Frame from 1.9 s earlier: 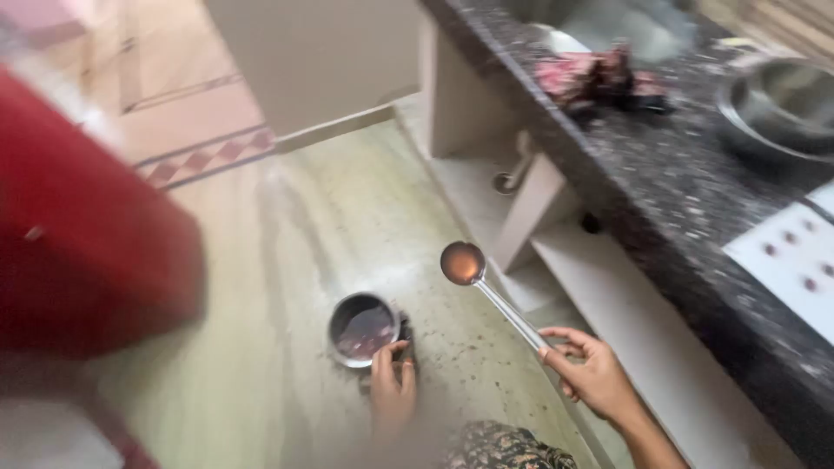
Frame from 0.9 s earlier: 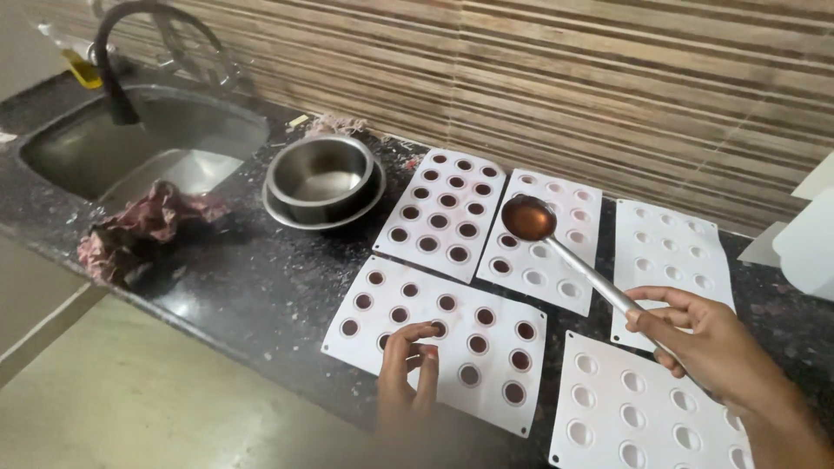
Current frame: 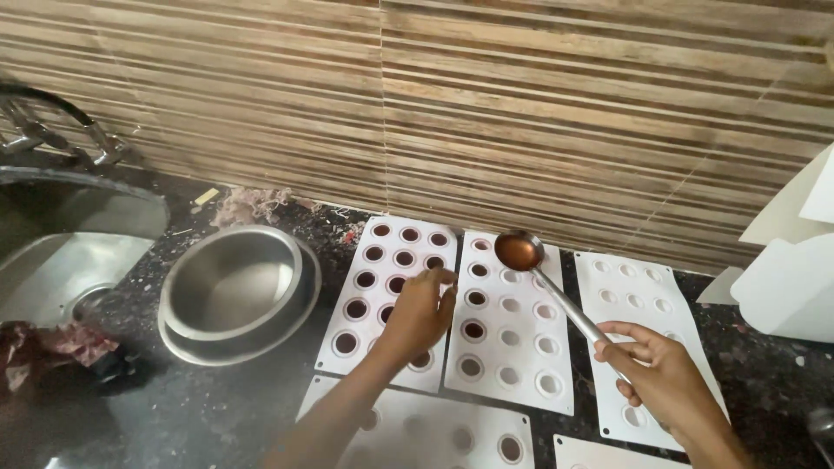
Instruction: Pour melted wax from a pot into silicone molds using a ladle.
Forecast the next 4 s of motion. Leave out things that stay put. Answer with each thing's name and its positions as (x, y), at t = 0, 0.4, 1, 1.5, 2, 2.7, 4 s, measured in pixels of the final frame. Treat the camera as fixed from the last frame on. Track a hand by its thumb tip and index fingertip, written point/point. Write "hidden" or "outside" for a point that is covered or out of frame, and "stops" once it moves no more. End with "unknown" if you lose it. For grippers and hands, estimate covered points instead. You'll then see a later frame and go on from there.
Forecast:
steel ladle: (560, 298) (559, 282) (548, 279) (562, 291) (542, 279) (533, 278) (529, 279)
left hand: (453, 289)/(453, 281) (460, 239)/(459, 243) (468, 238)/(469, 237) (462, 235)/(460, 236) (469, 246)/(465, 243) stops
right hand: (594, 345)/(598, 337) (594, 325)/(597, 320) (579, 318)/(586, 314) (573, 327)/(578, 315) (572, 321)/(580, 316) (558, 316)/(568, 312) (552, 320)/(562, 314)

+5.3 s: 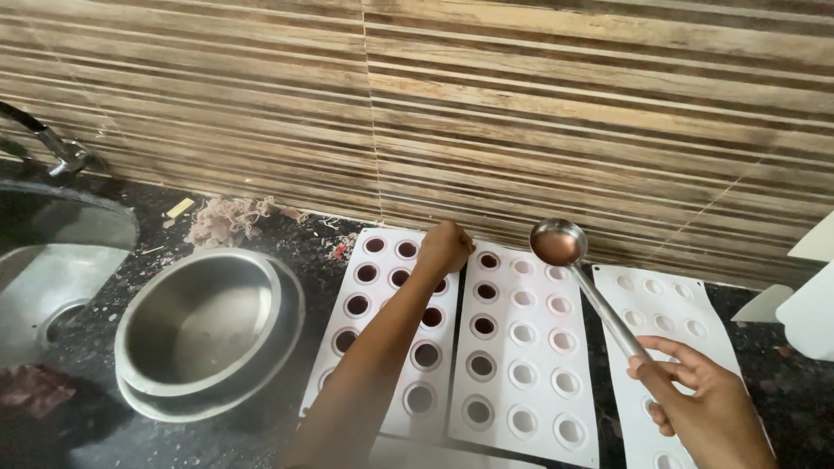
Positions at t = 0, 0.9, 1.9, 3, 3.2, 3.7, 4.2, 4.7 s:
steel ladle: (598, 300) (586, 305) (573, 301) (481, 409) (389, 458) outside outside outside
left hand: (473, 247)/(469, 246) (474, 245)/(468, 247) (470, 245)/(466, 247) outside outside outside unknown
right hand: (631, 357)/(639, 350) (611, 358)/(624, 348) (605, 368)/(617, 343) outside/(538, 462) outside outside outside outside

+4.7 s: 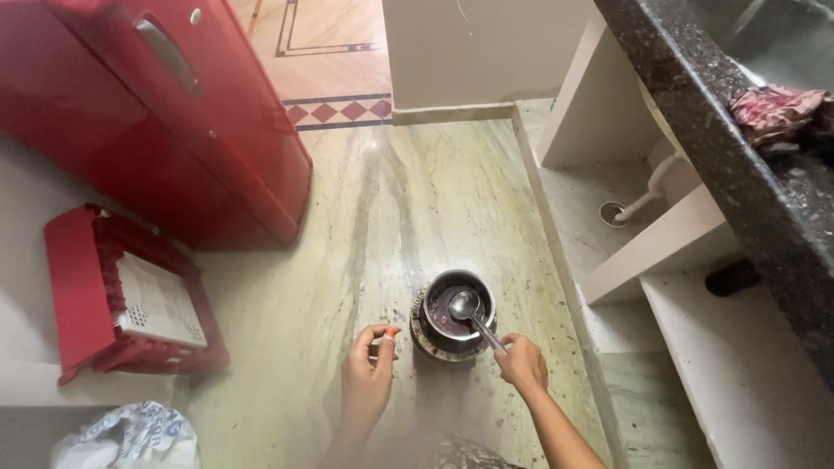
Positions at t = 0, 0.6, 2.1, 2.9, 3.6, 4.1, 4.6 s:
steel ladle: (482, 328) (480, 331) (621, 361) outside outside outside outside
left hand: (390, 337)/(396, 331) (392, 330)/(398, 325) (486, 348)/(492, 343) outside outside outside outside
right hand: (500, 353)/(501, 344) (499, 362)/(502, 356) (662, 447)/(658, 425) outside outside outside outside

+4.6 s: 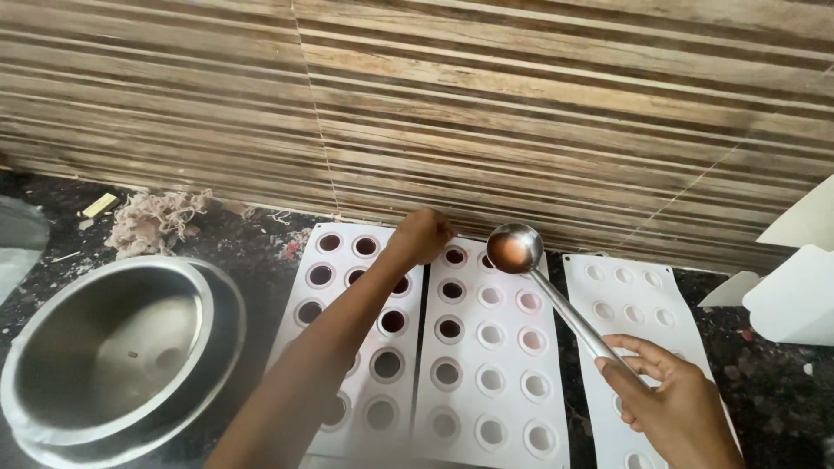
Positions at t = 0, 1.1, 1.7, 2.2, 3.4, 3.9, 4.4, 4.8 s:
steel ladle: (558, 302) (553, 302) (553, 306) (571, 330) (547, 334) (536, 340) (520, 388) outside
left hand: (453, 232)/(445, 234) (451, 236)/(444, 238) (451, 237)/(444, 238) (449, 235)/(447, 234) (446, 234)/(449, 235) (445, 241)/(443, 223) outside outside
right hand: (599, 360)/(606, 347) (593, 366)/(604, 350) (592, 370)/(606, 353) (619, 407)/(626, 390) (593, 421)/(608, 393) (591, 423)/(595, 395) outside/(576, 461) outside

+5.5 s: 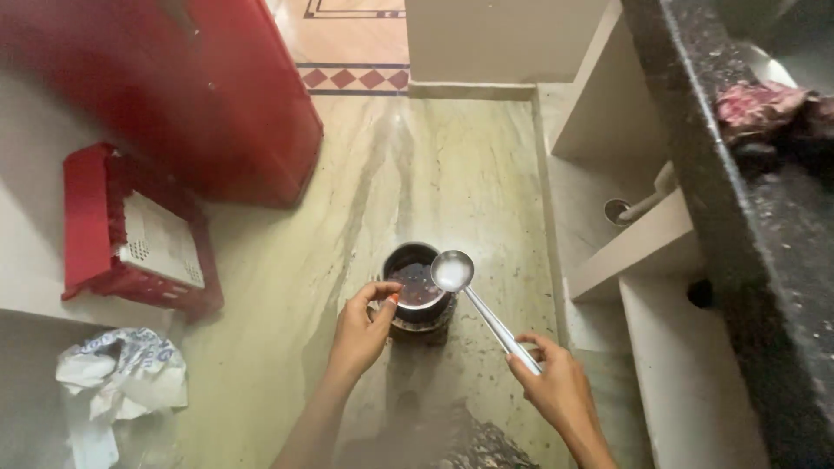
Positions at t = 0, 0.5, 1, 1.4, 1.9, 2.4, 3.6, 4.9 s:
steel ladle: (486, 313) (440, 307) (440, 314) (454, 321) (475, 340) (487, 349) outside outside
left hand: (395, 301)/(399, 291) (352, 311)/(358, 303) (358, 298)/(365, 290) (370, 291)/(378, 283) (389, 295)/(397, 287) (410, 296)/(418, 290) outside outside
right hand: (508, 357)/(518, 340) (456, 330)/(462, 318) (457, 340)/(463, 333) (471, 353)/(477, 343) (496, 381)/(502, 370) (508, 396)/(513, 385) outside outside

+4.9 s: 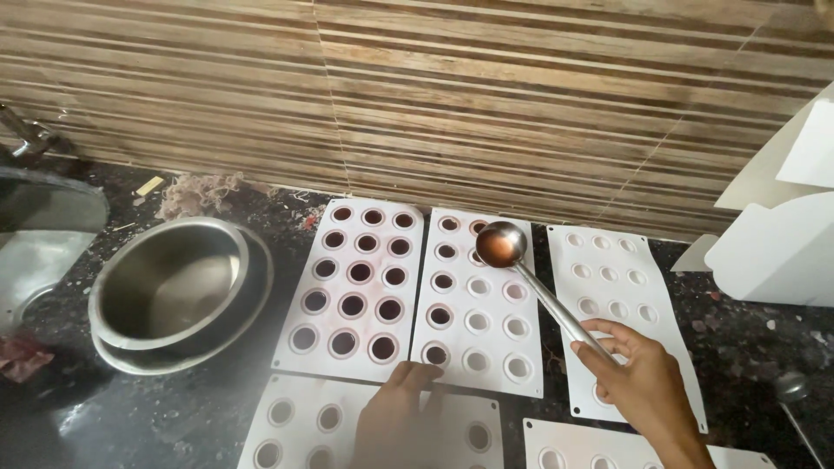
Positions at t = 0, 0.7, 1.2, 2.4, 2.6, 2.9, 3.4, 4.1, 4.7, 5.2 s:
steel ladle: (541, 290) (540, 289) (541, 291) (551, 318) (543, 320) (540, 320) (524, 321) (531, 328) outside outside
left hand: (438, 391)/(437, 369) (425, 387)/(421, 368) (425, 386)/(419, 368) (429, 390)/(423, 371) (429, 391)/(423, 372) (429, 392)/(422, 373) (431, 398)/(426, 377) outside outside outside
right hand: (574, 344)/(583, 332) (572, 345)/(586, 326) (574, 348)/(586, 328) (590, 384)/(602, 364) (584, 388)/(595, 365) (583, 391)/(591, 367) (584, 396)/(586, 369) (556, 395)/(558, 370) outside outside

